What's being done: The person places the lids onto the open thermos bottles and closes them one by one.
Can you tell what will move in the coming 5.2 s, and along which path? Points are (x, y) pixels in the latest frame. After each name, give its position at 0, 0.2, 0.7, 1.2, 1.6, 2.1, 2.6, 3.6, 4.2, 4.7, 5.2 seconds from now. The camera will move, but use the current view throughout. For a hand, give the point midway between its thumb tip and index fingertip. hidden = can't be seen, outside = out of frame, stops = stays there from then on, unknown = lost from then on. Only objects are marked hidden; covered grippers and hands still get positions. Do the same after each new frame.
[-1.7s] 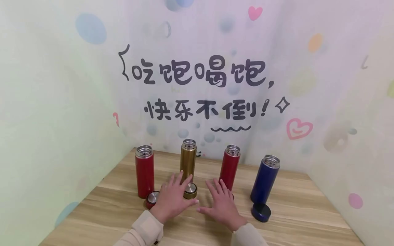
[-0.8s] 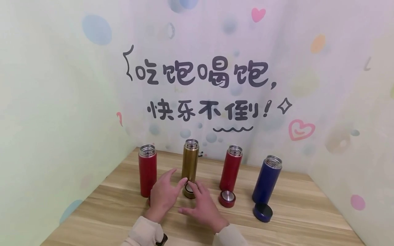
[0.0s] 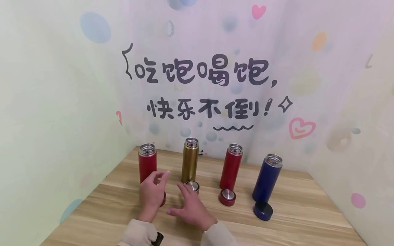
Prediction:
red thermos bottle: (148, 169) (148, 169) (148, 169) (148, 169) (148, 169) (148, 169) (148, 169) (154, 170) (159, 170) (163, 171) (165, 171)
red lid with steel top: (163, 199) (163, 199) (163, 199) (163, 199) (163, 199) (156, 195) (158, 196) (164, 197) (172, 197) (180, 193) (185, 188)
left hand: (167, 172) (160, 171) (147, 172) (139, 167) (144, 164) (147, 166) (148, 166) (153, 166) (158, 166) (163, 166) (166, 167)
right hand: (171, 195) (168, 196) (162, 199) (157, 199) (156, 196) (155, 198) (157, 197) (165, 197) (170, 196) (177, 191) (183, 184)

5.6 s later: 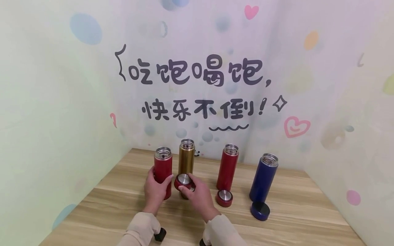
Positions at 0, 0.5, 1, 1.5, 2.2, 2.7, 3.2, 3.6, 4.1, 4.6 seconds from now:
red lid with steel top: (183, 182) (184, 174) (183, 164) (177, 153) (171, 149) (168, 149) (166, 150) stops
right hand: (183, 179) (184, 172) (183, 163) (177, 152) (170, 147) (168, 147) (165, 148) (166, 150) stops

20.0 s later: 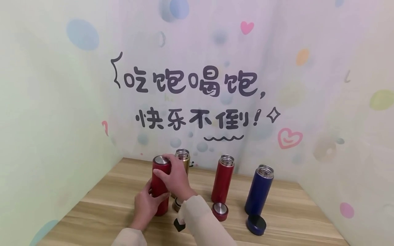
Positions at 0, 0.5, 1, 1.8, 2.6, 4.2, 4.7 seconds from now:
left hand: (161, 184) (161, 184) (161, 184) (161, 184) (152, 174) (192, 172) (189, 169)
right hand: (158, 162) (159, 162) (159, 162) (160, 162) (169, 163) unknown

